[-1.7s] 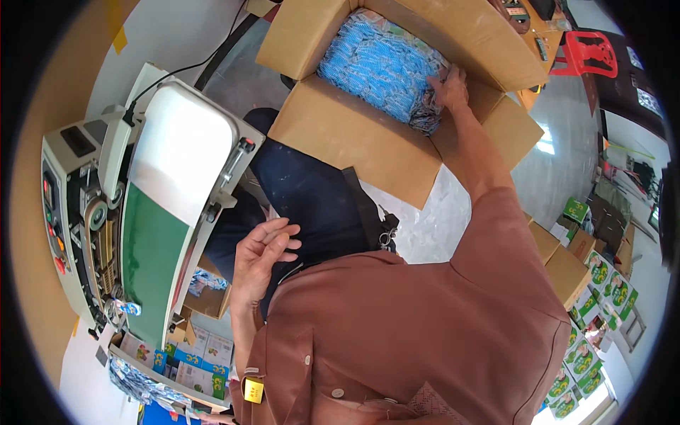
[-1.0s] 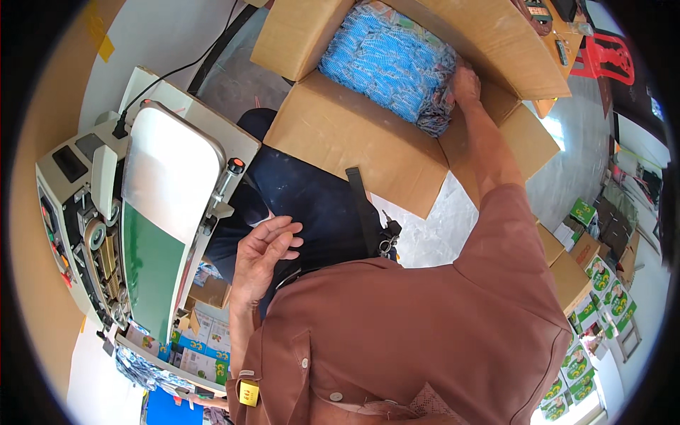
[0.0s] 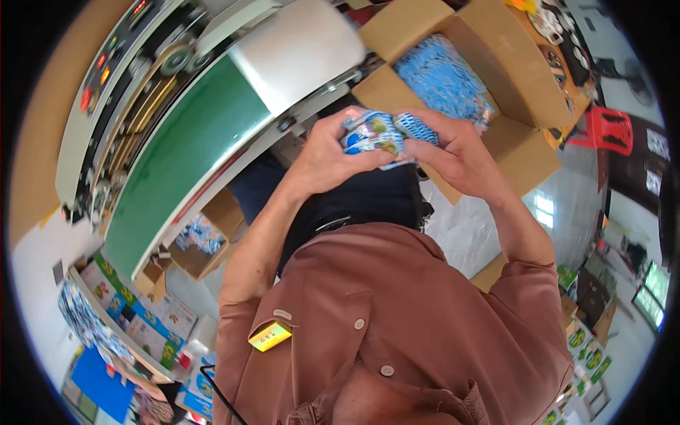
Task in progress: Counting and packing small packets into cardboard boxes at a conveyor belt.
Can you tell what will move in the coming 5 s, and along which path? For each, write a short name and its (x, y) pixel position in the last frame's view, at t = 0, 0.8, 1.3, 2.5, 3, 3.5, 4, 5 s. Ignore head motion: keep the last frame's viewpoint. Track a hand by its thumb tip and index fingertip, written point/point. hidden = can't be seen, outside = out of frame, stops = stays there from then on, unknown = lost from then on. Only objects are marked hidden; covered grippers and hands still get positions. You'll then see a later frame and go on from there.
bunch of blue and white packets: (387, 136) (305, 195) (291, 177) (206, 181) (196, 178) (227, 150) (213, 165) (192, 137)
blue and white packet: hidden hidden hidden (240, 49) (194, 93) (126, 177) (126, 177) hidden
blue and white packet: hidden hidden hidden hidden hidden hidden (225, 115) (148, 131)
left hand: (388, 165)/(382, 133) (309, 231)/(278, 176) (298, 207)/(283, 174) (217, 198)/(200, 181) (199, 195)/(192, 180) (239, 164)/(225, 151) (228, 166)/(216, 155) (200, 135)/(191, 126)
right hand: (416, 137)/(398, 120) (329, 179)/(315, 177) (309, 183)/(291, 164) (232, 48)/(238, 50) (196, 73)/(212, 71) (239, 135)/(229, 140) (237, 118)/(233, 123) (211, 85)/(211, 95)

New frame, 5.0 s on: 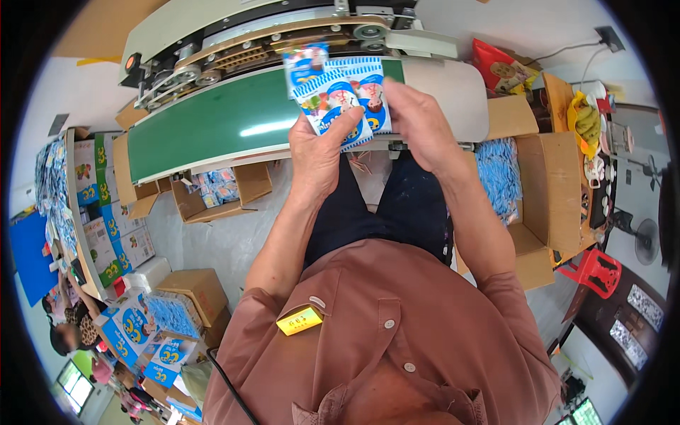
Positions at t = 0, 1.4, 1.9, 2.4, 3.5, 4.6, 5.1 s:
bunch of blue and white packets: (342, 104) (343, 99) (320, 100) (294, 114) (382, 93) (289, 81) (289, 81)
pair of blue and white packets: hidden (393, 102) (407, 68) (328, 67) (328, 67) hidden hidden
left hand: (356, 110)/(344, 95) (371, 114)/(361, 98) (349, 105)/(346, 98) (325, 117)/(324, 107) (383, 114)/(377, 106) (326, 149)/(327, 140) (395, 195)/(392, 187)
right hand: (394, 81)/(373, 84) (399, 93)/(389, 89) (411, 60)/(407, 59) (366, 58)/(363, 63) (389, 105)/(380, 98) (381, 101)/(385, 91) (523, 219)/(531, 218)

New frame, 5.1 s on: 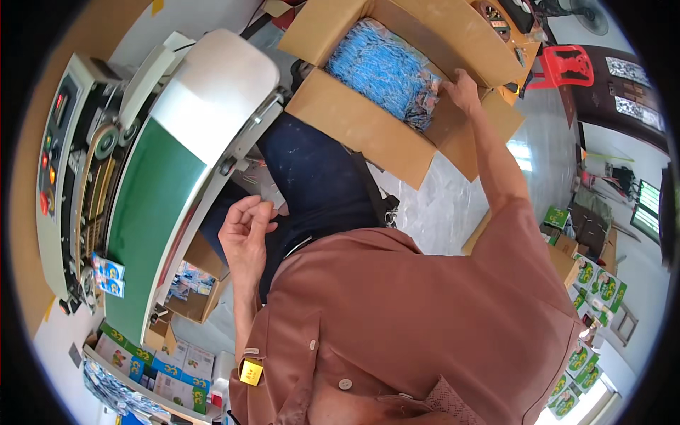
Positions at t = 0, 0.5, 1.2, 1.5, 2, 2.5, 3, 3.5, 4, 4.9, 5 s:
bunch of blue and white packets: hidden hidden (416, 123) (409, 121) (415, 121) (404, 129) (242, 188) (202, 217) (160, 244) (150, 236) (153, 237)
blue and white packet: hidden hidden hidden hidden hidden hidden hidden (216, 190) (173, 129) (103, 252) (103, 252)
left hand: (263, 207)/(259, 199) (289, 180)/(283, 174) (299, 179)/(292, 174) unknown
right hand: (442, 79)/(451, 71) (430, 89)/(434, 90) (423, 128)/(418, 116) (416, 120)/(413, 118) (425, 124)/(422, 124) (428, 135)/(415, 123) (281, 169)/(265, 161) (235, 176)/(228, 167) (180, 128)/(181, 118) (158, 211)/(161, 203) (162, 212)/(164, 208)

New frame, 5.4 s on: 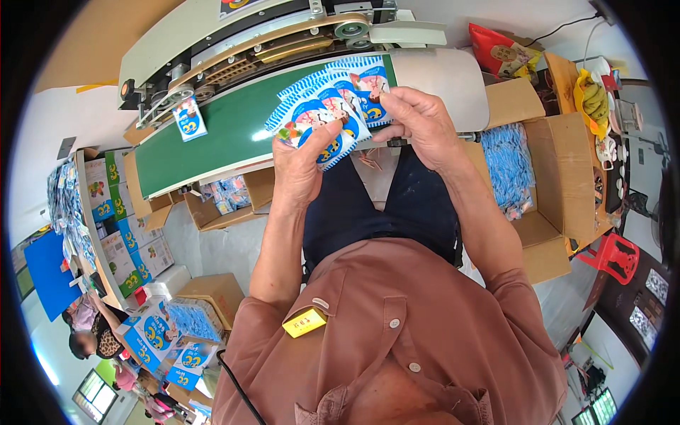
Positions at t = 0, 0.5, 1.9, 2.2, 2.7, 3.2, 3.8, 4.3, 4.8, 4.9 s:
bunch of blue and white packets: (317, 117) (293, 100) (296, 96) (316, 97) (299, 100) (317, 107) (303, 101) (321, 106) (312, 107) (306, 104)
blue and white packet: (368, 89) (388, 56) (167, 126) (167, 126) hidden hidden hidden hidden hidden hidden
blue and white packet: hidden hidden (357, 63) (284, 70) (284, 70) (284, 70) hidden hidden hidden hidden
blue and white packet: hidden hidden hidden (359, 79) (372, 56) (269, 81) (269, 81) (269, 81) hidden hidden
blue and white packet: hidden hidden hidden hidden hidden (347, 92) (370, 56) (193, 106) stops
blue and white packet: hidden hidden hidden hidden hidden hidden hidden (358, 88) (382, 58) (366, 58)
left hand: (337, 125)/(328, 104) (316, 109)/(309, 95) (321, 104)/(316, 90) (340, 105)/(335, 90) (325, 104)/(318, 91) (347, 112)/(341, 94) (332, 108)/(326, 95) (351, 108)/(347, 94) (336, 107)/(336, 100) (332, 105)/(333, 97)
right hand: (384, 100)/(368, 100) (396, 55)/(388, 63) (367, 57)/(363, 61) (376, 76)/(361, 77) (384, 50)/(373, 54) (368, 90)/(355, 93) (402, 51)/(391, 58) (367, 95)/(357, 98) (399, 49)/(389, 56) (385, 47)/(375, 53)

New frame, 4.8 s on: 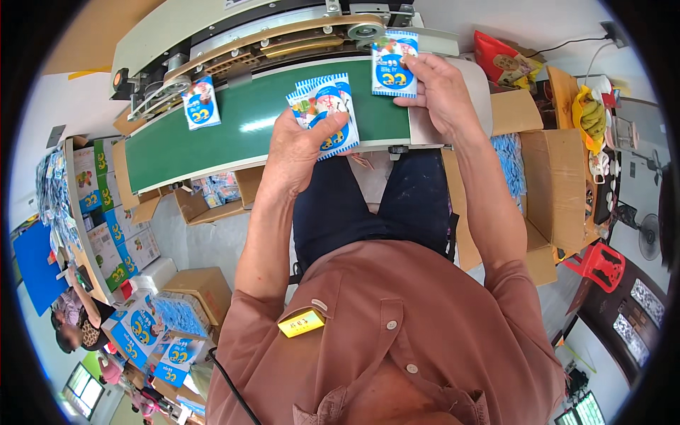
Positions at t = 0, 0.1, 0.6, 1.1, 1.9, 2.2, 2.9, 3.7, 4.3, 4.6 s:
bunch of blue and white packets: (324, 114) (318, 110) (350, 118) (322, 99) (369, 63) (347, 80) (347, 80) hidden hidden hidden
blue and white packet: (394, 64) (378, 62) (272, 82) (272, 82) (272, 82) hidden hidden hidden hidden hidden
blue and white packet: hidden hidden (392, 99) (365, 67) (203, 107) (203, 107) hidden hidden hidden hidden
crumpled white packet with blue striped edges: hidden hidden hidden hidden hidden hidden (499, 214) (509, 209) (456, 187) (440, 198)
left hand: (343, 111)/(342, 104) (339, 108)/(339, 100) (364, 107)/(370, 98) (347, 115)/(343, 102) (341, 119)/(332, 105) (358, 128)/(352, 111) (422, 181)/(417, 169) (459, 199)/(459, 179) (467, 198)/(466, 198) (454, 201)/(451, 208)
right hand: (411, 55)/(398, 60) (397, 51)/(384, 56) (405, 94)/(390, 94) (395, 51)/(384, 55) (384, 59)/(375, 62) (410, 94)/(402, 85) (501, 210)/(505, 213) (512, 208)/(510, 213) (490, 192)/(473, 193) (467, 189)/(452, 183)

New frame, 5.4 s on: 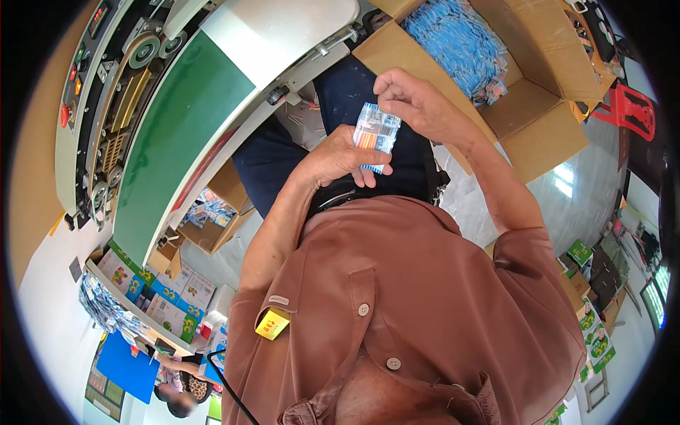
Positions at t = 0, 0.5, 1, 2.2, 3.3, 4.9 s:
crumpled white packet with blue striped edges: (375, 136) (357, 121) (355, 105) (151, 64) (123, 165) hidden
left hand: (389, 154)/(385, 156) (378, 134)/(379, 135) (356, 128)/(357, 121) (178, 105)/(173, 104) (258, 131)/(258, 128) unknown
right hand: (382, 107)/(374, 91) (375, 110)/(368, 107) (363, 103)/(350, 100) (193, 33)/(202, 36) (472, 76)/(471, 75) (475, 90)/(480, 90)

